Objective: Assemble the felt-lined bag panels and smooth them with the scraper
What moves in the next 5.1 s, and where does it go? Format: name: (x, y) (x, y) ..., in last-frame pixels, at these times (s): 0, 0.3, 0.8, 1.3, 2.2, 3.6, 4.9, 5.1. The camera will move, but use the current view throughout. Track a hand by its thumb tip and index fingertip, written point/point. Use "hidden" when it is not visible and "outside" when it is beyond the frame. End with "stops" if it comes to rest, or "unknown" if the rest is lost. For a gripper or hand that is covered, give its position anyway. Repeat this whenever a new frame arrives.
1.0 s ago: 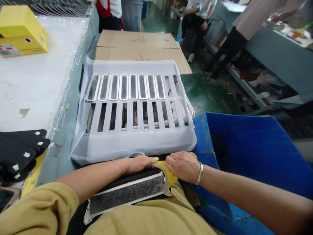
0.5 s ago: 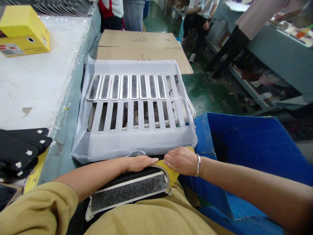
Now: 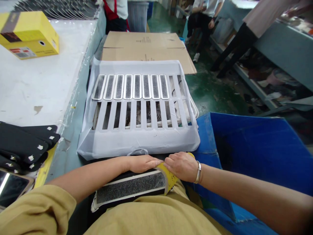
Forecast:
yellow scraper: (171, 175) (176, 186) (191, 170) (185, 155) (189, 162) (180, 179) (196, 184) (191, 173)
black bag with felt-lined base: (130, 186) (129, 189) (131, 189) (140, 188) (128, 192) (132, 193) (144, 191) (145, 188)
left hand: (162, 164)/(167, 169) (162, 167)/(166, 163) (162, 170)/(164, 166) (164, 170)/(164, 171) (162, 204)/(156, 170) (160, 194)/(168, 169) (164, 204)/(176, 182) (166, 203)/(176, 181)
right hand: (165, 165)/(168, 166) (170, 170)/(176, 176) (199, 169)/(179, 165) (187, 147)/(173, 152) (189, 156)/(179, 159) (181, 197)/(174, 171) (204, 201)/(187, 181) (190, 185)/(181, 167)

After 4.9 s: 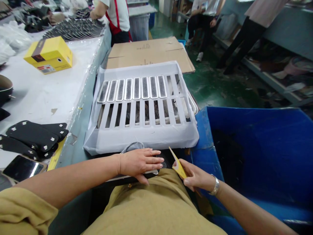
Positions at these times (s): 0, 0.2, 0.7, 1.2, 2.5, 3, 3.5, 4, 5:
yellow scraper: (179, 168) (175, 159) (163, 156) (157, 153) (172, 140) (167, 142) (171, 142) (169, 142) (161, 144)
black bag with felt-lined base: (131, 173) (132, 171) (122, 172) (120, 169) (119, 170) (119, 169) (117, 172) stops
left hand: (149, 186)/(161, 168) (150, 186)/(162, 166) (149, 178)/(152, 155) (149, 176)/(150, 153) (150, 176)/(148, 152) (152, 177)/(149, 152) (152, 178)/(148, 153) (152, 179)/(149, 153) (150, 180)/(147, 154)
right hand: (183, 182)/(173, 168) (171, 167)/(168, 154) (157, 165)/(158, 154) (151, 161)/(154, 152) (167, 138)/(161, 141) (154, 142)/(153, 143) (160, 141)/(160, 144) (156, 142)/(155, 144) (148, 144)/(149, 146)

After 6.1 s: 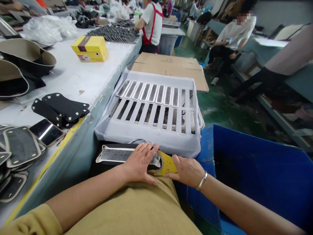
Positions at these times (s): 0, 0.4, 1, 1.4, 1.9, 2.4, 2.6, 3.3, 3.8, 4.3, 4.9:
yellow scraper: (169, 165) (168, 164) (167, 160) (167, 159) (167, 161) (166, 162) (165, 162) (164, 165) (165, 163) (177, 159) (168, 156)
left hand: (155, 185)/(157, 145) (159, 182)/(158, 144) (160, 170)/(156, 140) (158, 174)/(158, 143) (153, 165)/(160, 145) (151, 160)/(160, 144) (150, 160)/(159, 144) (155, 177)/(156, 145) (156, 171)/(157, 144) (155, 173)/(154, 142) (153, 169)/(152, 143)
right hand: (165, 175)/(175, 163) (165, 174)/(174, 162) (164, 168)/(172, 157) (166, 168)/(172, 155) (164, 171)/(171, 158) (161, 170)/(170, 159) (160, 170)/(170, 161) (159, 172)/(169, 167) (159, 170)/(169, 166) (170, 165)/(178, 163) (156, 163)/(159, 155)

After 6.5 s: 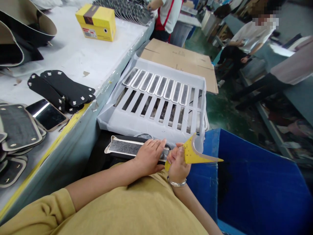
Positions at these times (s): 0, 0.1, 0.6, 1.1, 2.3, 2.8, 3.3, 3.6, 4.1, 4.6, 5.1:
yellow scraper: (190, 154) (188, 150) (200, 154) (197, 145) (147, 137) (133, 136) (121, 136) (117, 135) (117, 135) (118, 136) (120, 137)
left hand: (164, 166)/(166, 141) (164, 166)/(166, 142) (165, 169)/(167, 148) (165, 171)/(168, 149) (98, 134)/(116, 133) (97, 134)/(117, 136) (94, 135)/(116, 134) (93, 134)/(116, 135) (98, 137)/(112, 138) (97, 137)/(114, 136) (103, 144)/(111, 144)
right hand: (181, 146)/(177, 146) (179, 144)/(176, 145) (193, 144)/(187, 145) (187, 138)/(184, 139) (139, 132)/(150, 146) (129, 132)/(135, 132) (111, 129)/(122, 131) (106, 129)/(117, 130) (103, 133)/(113, 132) (105, 132)/(115, 132) (104, 135)/(113, 133)

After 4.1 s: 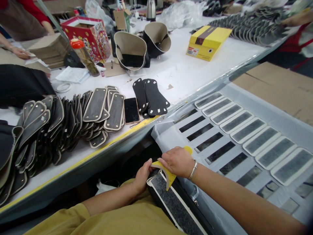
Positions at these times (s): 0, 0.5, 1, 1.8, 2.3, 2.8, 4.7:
yellow scraper: (169, 171) (169, 173) (171, 176) (202, 215) outside outside outside
black bag with felt-lined base: (176, 206) (177, 205) (176, 205) (184, 221) (174, 218) (183, 222) (179, 210)
left hand: (152, 158)/(161, 166) (151, 158)/(165, 167) (152, 167)/(156, 169) (165, 173)/(169, 174) (153, 180)/(165, 168) outside/(198, 206) (155, 195)/(165, 168)
right hand: (159, 160)/(166, 161) (161, 160)/(167, 163) (159, 163)/(165, 163) (202, 192)/(199, 204) outside outside outside/(169, 227)

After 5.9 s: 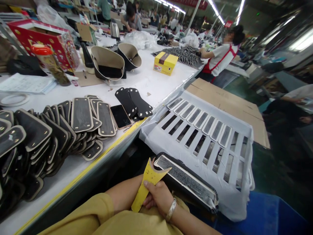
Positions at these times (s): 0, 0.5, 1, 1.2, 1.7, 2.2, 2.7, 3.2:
yellow scraper: (148, 181) (146, 176) (144, 172) (144, 171) (146, 169) (148, 173) (151, 177) (151, 176)
right hand: (143, 181)/(142, 189) (142, 173)/(142, 181) (143, 166)/(141, 174) (143, 165)/(142, 172) (146, 165)/(143, 172) (148, 168)/(145, 175) (149, 173)/(146, 182) (149, 172)/(146, 179)

